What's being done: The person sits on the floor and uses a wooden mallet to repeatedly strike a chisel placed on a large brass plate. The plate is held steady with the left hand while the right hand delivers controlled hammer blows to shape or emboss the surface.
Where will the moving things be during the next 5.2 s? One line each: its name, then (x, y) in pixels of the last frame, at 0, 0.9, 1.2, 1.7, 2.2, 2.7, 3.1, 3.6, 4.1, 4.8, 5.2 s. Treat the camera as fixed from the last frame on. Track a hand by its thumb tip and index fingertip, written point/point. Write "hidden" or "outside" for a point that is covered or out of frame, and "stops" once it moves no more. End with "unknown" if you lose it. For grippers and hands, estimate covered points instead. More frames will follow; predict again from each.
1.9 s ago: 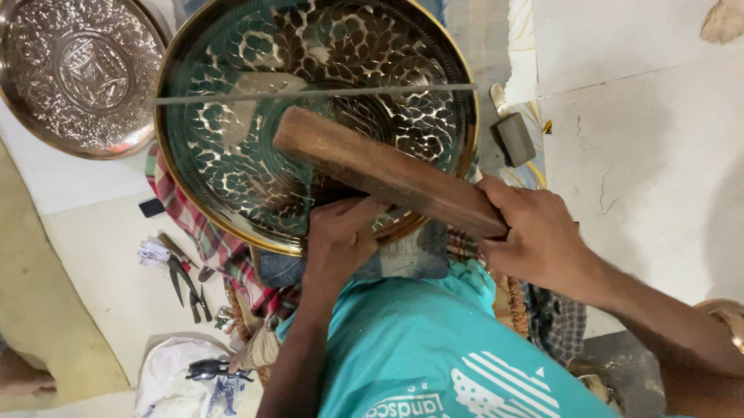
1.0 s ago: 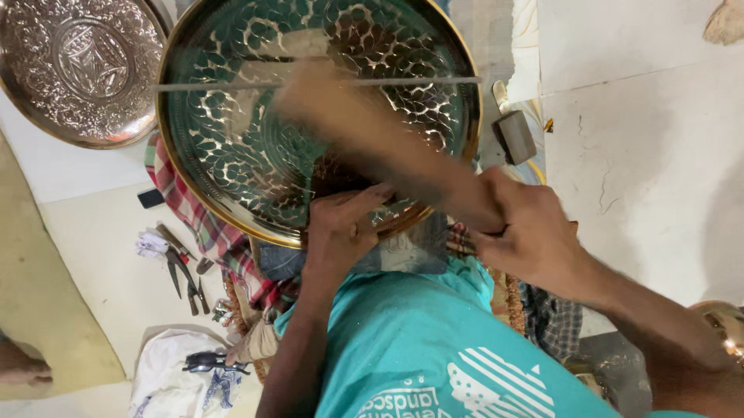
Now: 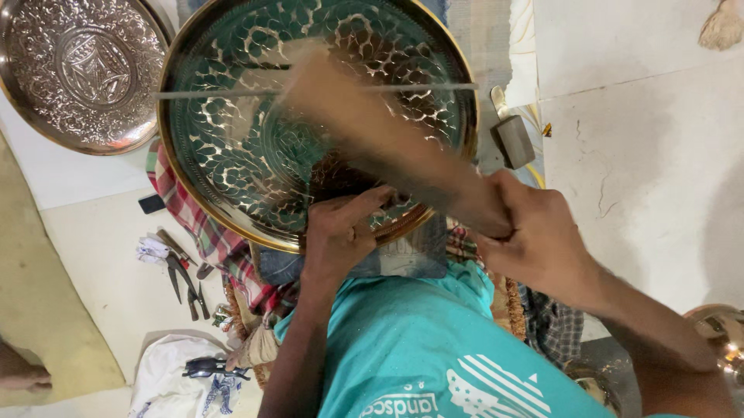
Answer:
wooden mallet: (398, 145) (408, 140) (486, 147) (547, 128) (616, 53) (479, 108) (383, 121) (361, 123) (404, 104) (357, 119) (348, 128)
small metal chisel: (391, 199) (373, 191) (374, 180) (160, 213) (168, 251) (381, 154) (373, 169) (375, 169) (388, 164) (370, 169) (372, 162)
large engraved brass plate: (319, 114) (319, 114) (319, 115) (346, 108) (372, 97) (347, 104) (340, 107) stops
left hand: (362, 212)/(385, 188) (359, 194)/(366, 186) (354, 183)/(369, 177) (188, 207)/(152, 198) (203, 239)/(170, 232) (354, 178)/(377, 140) (348, 186)/(372, 158) (346, 183)/(371, 157) (350, 187)/(373, 150) (350, 174)/(369, 150) (342, 174)/(363, 142)
right hand: (475, 227)/(495, 202) (465, 226)/(478, 195) (441, 246)/(458, 223) (455, 213)/(465, 202) (495, 166)/(523, 148) (441, 220)/(467, 207) (443, 230)/(459, 181) (487, 214)/(492, 173) (475, 213)/(487, 164) (459, 213)/(459, 174) (469, 205)/(474, 159)

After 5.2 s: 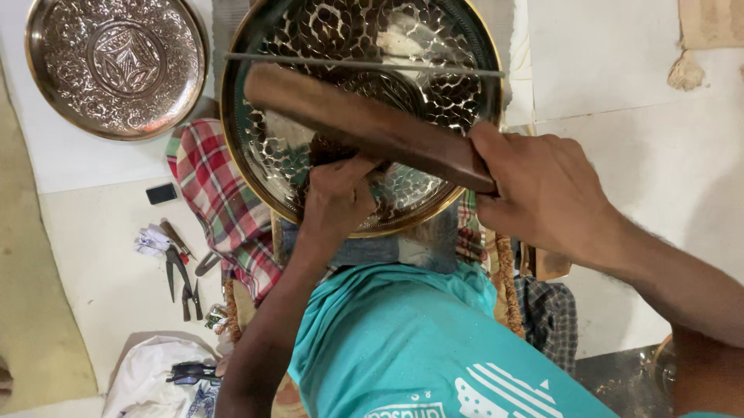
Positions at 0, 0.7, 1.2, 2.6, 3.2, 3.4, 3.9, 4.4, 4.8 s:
wooden mallet: (370, 125) (378, 89) (395, 104) (427, 115) (434, 128) (445, 130) (448, 161) (466, 135) (540, 75)
small metal chisel: (386, 162) (388, 153) (392, 157) (406, 161) (405, 161) (411, 163) (405, 167) (396, 158) (404, 160)
left hand: (357, 173)/(381, 142) (357, 174)/(382, 148) (360, 176)/(391, 143) (380, 179)/(409, 146) (379, 173)/(413, 147) (377, 173)/(414, 148) (374, 172)/(419, 151) (362, 170)/(400, 144) (365, 172)/(402, 147)
right hand: (479, 202)/(485, 158) (471, 184)/(486, 149) (483, 201)/(480, 153) (477, 208)/(483, 170) (472, 221)/(483, 187) (473, 225)/(487, 191) (474, 229)/(489, 213) (449, 235)/(468, 211) (464, 196)/(479, 172)

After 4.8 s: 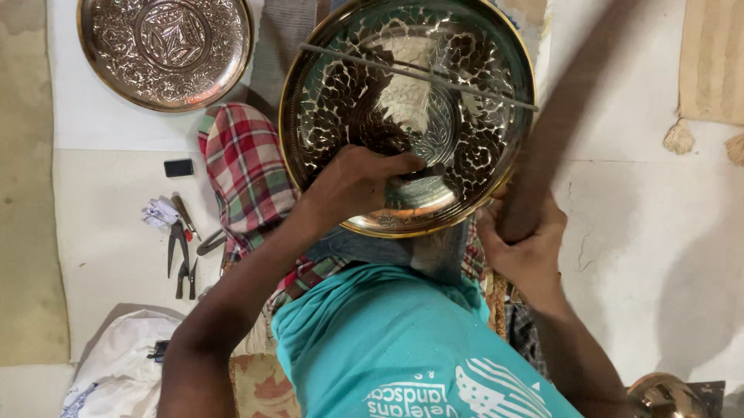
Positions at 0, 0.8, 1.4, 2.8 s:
wooden mallet: (560, 116) (457, 142) (521, 145) (570, 252)
small metal chisel: (423, 173) (419, 178) (414, 181) (391, 147)
large engraved brass plate: (407, 114) (401, 115) (392, 119) (394, 131)
left hand: (383, 179)/(424, 161) (374, 182)/(417, 164) (372, 182)/(412, 169) (408, 168)/(404, 140)
right hand: (474, 216)/(491, 195) (468, 239)/(482, 208) (468, 236)/(488, 212) (450, 251)/(469, 246)

